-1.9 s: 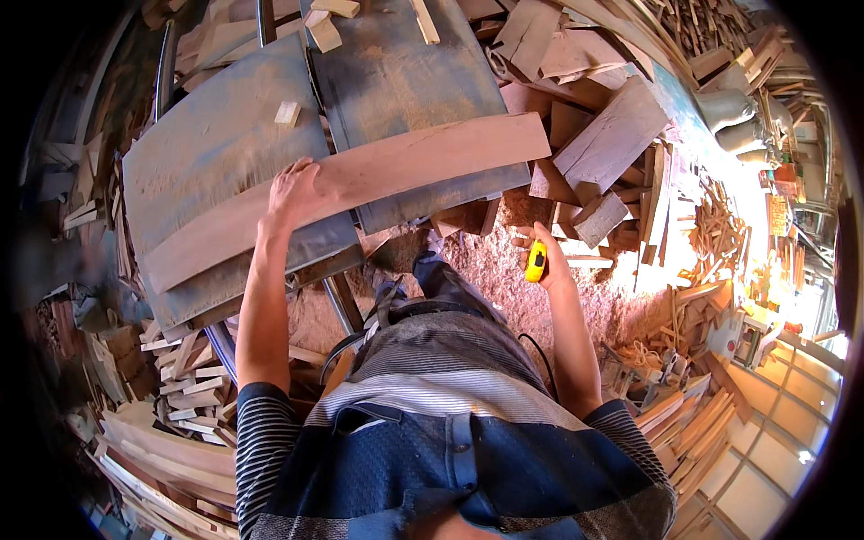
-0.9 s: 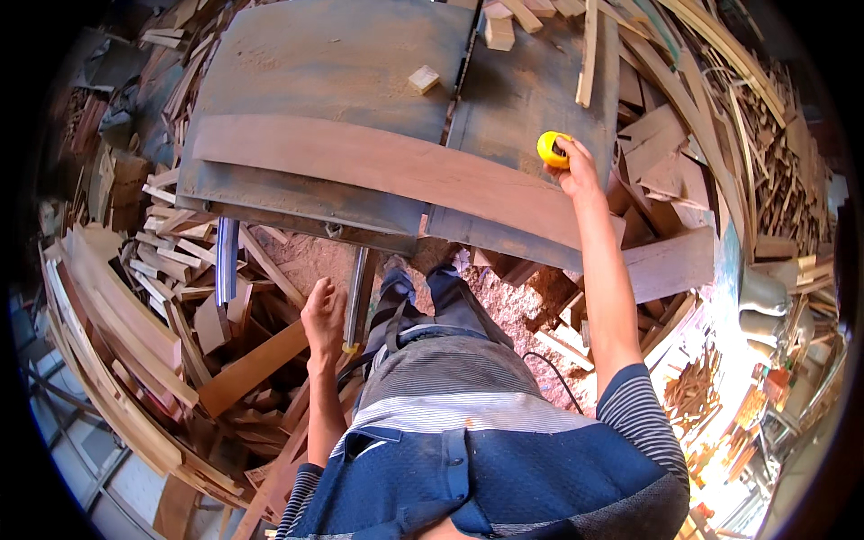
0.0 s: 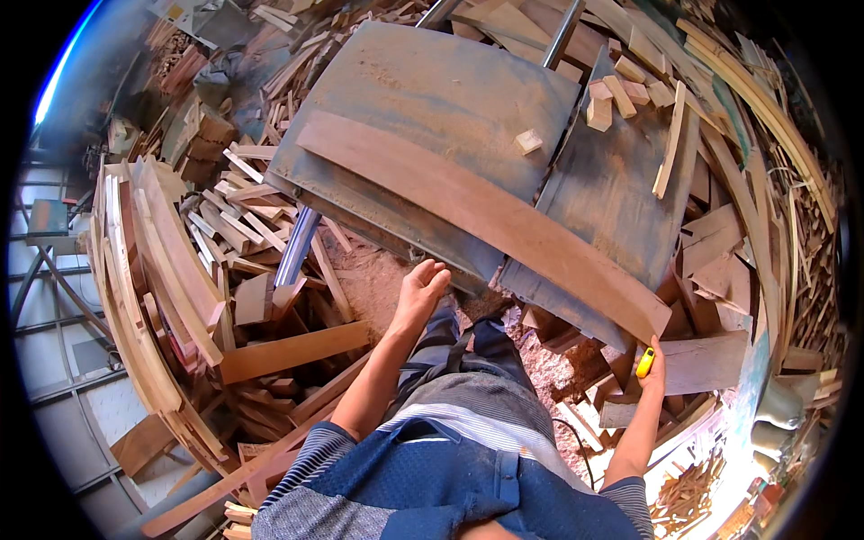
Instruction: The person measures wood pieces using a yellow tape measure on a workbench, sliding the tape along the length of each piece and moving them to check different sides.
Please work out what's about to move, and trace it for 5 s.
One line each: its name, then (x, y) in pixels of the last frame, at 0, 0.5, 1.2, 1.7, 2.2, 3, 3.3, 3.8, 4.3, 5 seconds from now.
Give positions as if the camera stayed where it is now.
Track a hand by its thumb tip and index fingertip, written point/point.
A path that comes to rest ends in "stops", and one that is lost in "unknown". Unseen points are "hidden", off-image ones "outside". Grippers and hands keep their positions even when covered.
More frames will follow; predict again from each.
yellow tape measure: (645, 362) (663, 396) (624, 467) (608, 453) (618, 443) (661, 394) (661, 389) (646, 377) (646, 372) (615, 382)
long wooden plank: (489, 212) (496, 207) (474, 243) (476, 249) (486, 258) (536, 270) (539, 263) (542, 267) (546, 248) (534, 266)
left hand: (447, 272)/(447, 269) (410, 230)/(433, 225) (368, 216)/(410, 186) (398, 203)/(410, 205) (421, 216)/(426, 218) (542, 291)/(545, 299) (533, 289)/(530, 306) (422, 234)/(453, 182) (428, 217)/(469, 172) (419, 242)/(448, 205)
right hand: (655, 334)/(646, 342) (683, 365)/(674, 365) (655, 441)/(645, 439) (635, 429)/(631, 427) (646, 423)/(640, 422) (678, 377)/(671, 381) (678, 373)/(672, 375) (666, 356)/(655, 362) (666, 351)/(656, 355) (634, 354)/(627, 355)

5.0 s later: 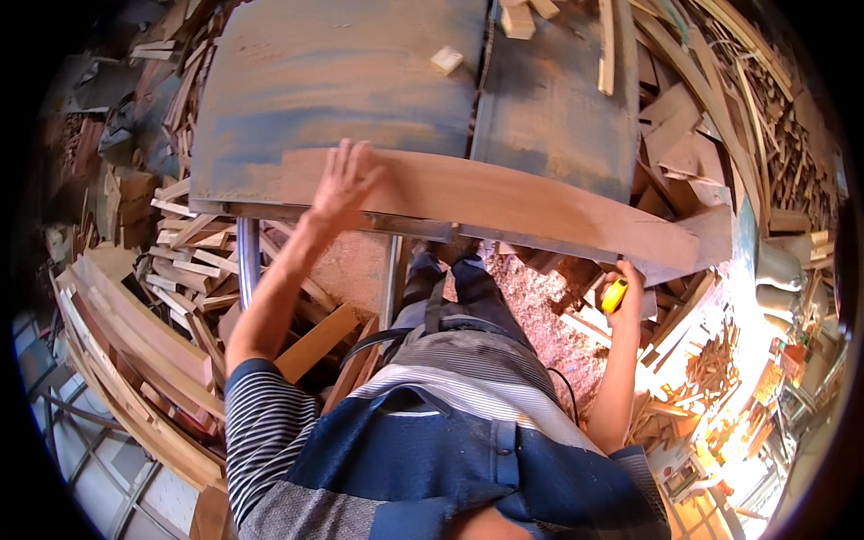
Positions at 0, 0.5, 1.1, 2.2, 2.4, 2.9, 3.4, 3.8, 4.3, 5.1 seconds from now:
yellow tape measure: (614, 296) (481, 324) (524, 237) (522, 227) (525, 226) (498, 307) (609, 305) (643, 272) (626, 277) (609, 303)
left hand: (364, 217)/(380, 168) (470, 301)/(476, 291) (282, 180)/(273, 197) (284, 180)/(280, 199) (285, 181)/(282, 197) (275, 191)/(272, 205) (415, 222)/(428, 168) (399, 221)/(419, 165) (370, 222)/(383, 169) (369, 221)/(387, 175)
right hand: (626, 263)/(619, 265) (447, 290)/(458, 256) (508, 206)/(514, 206) (515, 202)/(520, 200) (515, 203)/(522, 200) (477, 282)/(485, 281) (619, 272)/(614, 272) (661, 255)/(649, 259) (644, 252)/(633, 260) (620, 281)/(614, 283)

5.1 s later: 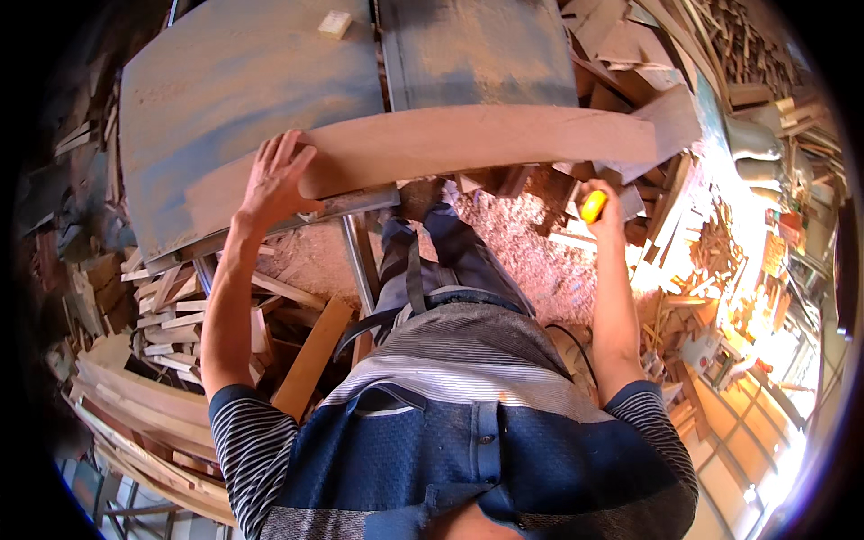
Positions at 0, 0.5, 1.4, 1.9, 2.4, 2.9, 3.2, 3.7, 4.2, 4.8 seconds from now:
yellow tape measure: (593, 205) (490, 243) (512, 183) (512, 190) (509, 181) (518, 183) (544, 206) hidden hidden hidden
long wooden plank: (421, 143) (438, 135) (463, 135) (448, 143) (467, 131) (453, 136) (442, 139) (422, 116) (411, 70) (415, 56)
grey metal sliding saw table: (251, 105) (251, 105) (251, 105) (251, 105) (251, 105) (251, 105) (251, 105) (246, 77) (248, 46) (249, 30)
left hand: (310, 203)/(311, 150) (319, 190)/(309, 136) (290, 200)/(289, 146) (301, 208)/(293, 156) (292, 200)/(287, 147) (300, 201)/(291, 151) (316, 198)/(301, 151) (319, 170)/(305, 122) (311, 126)/(299, 75) (309, 111)/(298, 64)
right hand: (596, 179)/(591, 183) (477, 218)/(477, 221) (531, 164)/(520, 160) (532, 167)/(518, 158) (522, 162)/(517, 160) (525, 166)/(525, 165) (553, 183)/(549, 182) (549, 156)/(554, 100) (551, 98)/(536, 42) (552, 84)/(535, 30)

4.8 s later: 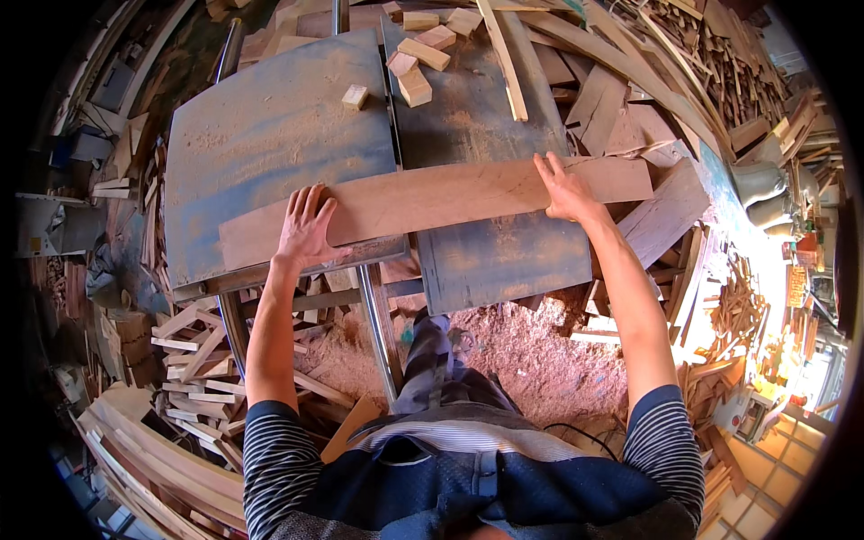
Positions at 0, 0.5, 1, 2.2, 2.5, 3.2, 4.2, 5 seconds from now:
long wooden plank: (435, 196) (431, 177) (432, 153) (531, 173) (536, 242) (540, 250) (534, 251) (505, 249)
short wooden board: hidden hidden hidden (316, 178) (319, 239) (324, 285) (243, 235) (251, 192)
grey metal sliding saw table: (283, 151) (284, 139) (286, 123) (281, 118) (285, 163) (283, 198) (288, 213) (288, 213)
left hand: (343, 246)/(332, 202) (339, 228)/(328, 182) (335, 206)/(327, 160) (337, 207)/(327, 157) (334, 273)/(329, 211) (340, 317)/(338, 262) (259, 236)/(248, 212) (300, 321)/(295, 313)
right hand: (559, 206)/(540, 154) (555, 191)/(535, 138) (553, 169)/(531, 122) (565, 200)/(551, 152) (565, 267)/(559, 216) (559, 275)/(554, 219) stops

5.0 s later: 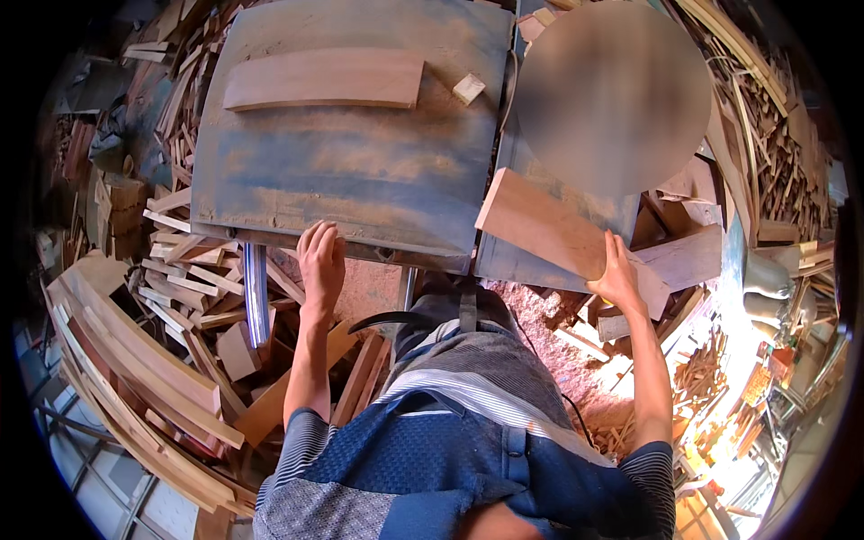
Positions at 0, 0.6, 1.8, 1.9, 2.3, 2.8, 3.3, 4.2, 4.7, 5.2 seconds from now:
yellow tape measure: hidden (532, 278) (538, 302) (540, 309) (513, 345) (529, 297) (535, 264) (546, 263) (530, 307) (518, 348)
long wooden plank: (567, 240) (482, 231) (410, 227) stops
left hand: (340, 237)/(337, 227) (413, 251)/(406, 237) (355, 258)/(362, 209) (376, 267)/(381, 221) (501, 325)/(504, 316) (292, 215)/(295, 218) (234, 197)/(234, 198) (238, 195)/(235, 195) (235, 195)/(238, 198) (397, 268)/(392, 228)
right hand: (594, 278)/(611, 230) (516, 248)/(541, 208) (542, 265)/(550, 256) (540, 271)/(548, 260) (488, 299)/(496, 267) (509, 270)/(507, 263) (529, 238)/(534, 235) (542, 240)/(544, 235) (522, 283)/(526, 284) (499, 329)/(503, 297)

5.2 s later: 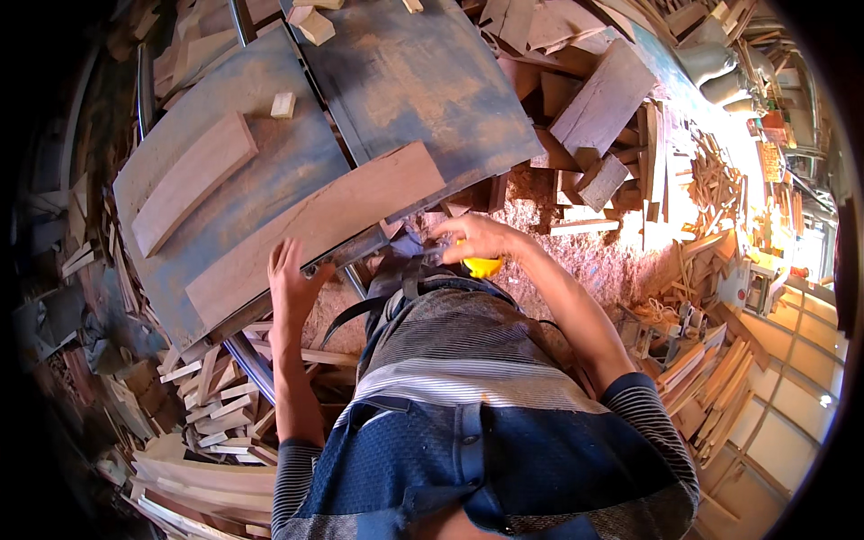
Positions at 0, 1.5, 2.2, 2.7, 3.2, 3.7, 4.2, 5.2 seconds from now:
yellow tape measure: (481, 263) (474, 260) (391, 222) (431, 239) (413, 222) (389, 181) (388, 185) (431, 205)
long wooden plank: (319, 223) (272, 229) (261, 215) (257, 209) (251, 193) (249, 196) (258, 196) (255, 191)
grey metal sliding saw table: (238, 175) (231, 167) (225, 156) (222, 150) (219, 137) (216, 142) (228, 144) (218, 135)
left hand: (324, 269)/(297, 241) (284, 259)/(264, 216) (280, 239)/(253, 201) (274, 234)/(249, 196) (264, 220)/(243, 182) (265, 221)/(246, 181) (183, 255)/(157, 266) (282, 221)/(250, 176)
right hand: (445, 257)/(436, 229) (459, 240)/(453, 224) (372, 193)/(379, 183) (411, 213)/(413, 194) (398, 194)/(402, 178) (361, 166)/(366, 128) (357, 173)/(364, 147) (403, 183)/(410, 170)

